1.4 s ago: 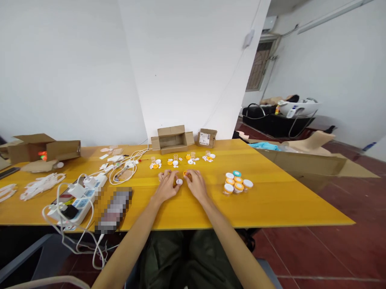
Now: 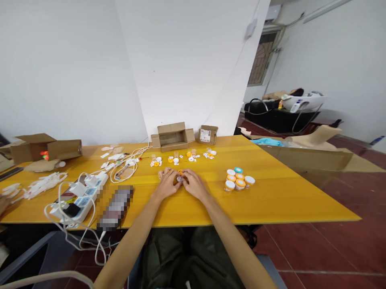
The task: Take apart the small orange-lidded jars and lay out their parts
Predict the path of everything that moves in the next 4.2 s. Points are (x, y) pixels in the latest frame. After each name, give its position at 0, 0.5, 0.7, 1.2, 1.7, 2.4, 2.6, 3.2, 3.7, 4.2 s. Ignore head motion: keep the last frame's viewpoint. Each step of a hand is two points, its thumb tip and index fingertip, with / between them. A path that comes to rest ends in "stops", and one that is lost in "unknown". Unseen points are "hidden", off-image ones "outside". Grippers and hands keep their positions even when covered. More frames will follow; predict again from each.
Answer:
small orange lid: (180, 172) (180, 172) (180, 172) (180, 172) (180, 172) (180, 172) (182, 172) (193, 169) (190, 172) (181, 173)
left hand: (180, 182)/(181, 179) (179, 181)/(182, 178) (180, 182)/(182, 179) (179, 182)/(183, 178) (180, 181)/(183, 181) (177, 181)/(181, 177) (173, 180)/(178, 174) (175, 182)/(180, 177) (181, 182)/(182, 180) (166, 176)/(172, 168)
right hand: (184, 180)/(178, 178) (183, 180)/(178, 179) (183, 180)/(178, 179) (184, 180)/(179, 179) (184, 179)/(180, 180) (188, 177)/(179, 173) (186, 176)/(180, 176) (193, 163)/(192, 169) (187, 171)/(188, 174) (189, 179)/(178, 173)

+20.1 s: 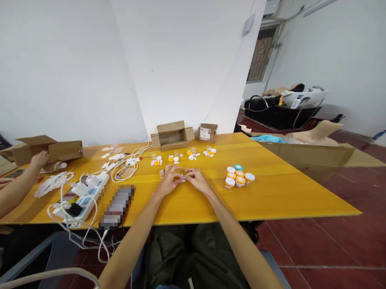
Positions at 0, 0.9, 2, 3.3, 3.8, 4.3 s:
round white plastic jar insert: (183, 179) (183, 179) (182, 179) (184, 180) (181, 174) (176, 169)
left hand: (181, 180)/(184, 182) (181, 180)/(184, 183) (183, 180)/(182, 183) (183, 183)/(182, 179) (180, 177)/(179, 176) (175, 172)/(175, 170)

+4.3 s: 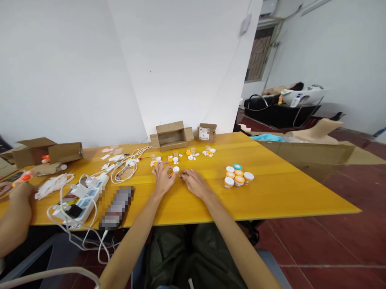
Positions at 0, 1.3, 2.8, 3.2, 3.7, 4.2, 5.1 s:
round white plastic jar insert: (176, 169) (176, 169) (182, 175) (184, 173) (182, 175) stops
left hand: (174, 172)/(174, 170) (174, 172)/(174, 171) (182, 178)/(182, 174) (174, 173)/(175, 175) (174, 173)/(176, 175) (178, 170)/(179, 174) (180, 172)/(182, 176)
right hand: (183, 179)/(178, 180) (182, 181)/(177, 184) (183, 173)/(182, 173) (184, 173)/(181, 174) (180, 177)/(176, 178) (179, 177)/(174, 171) (181, 176)/(178, 176)

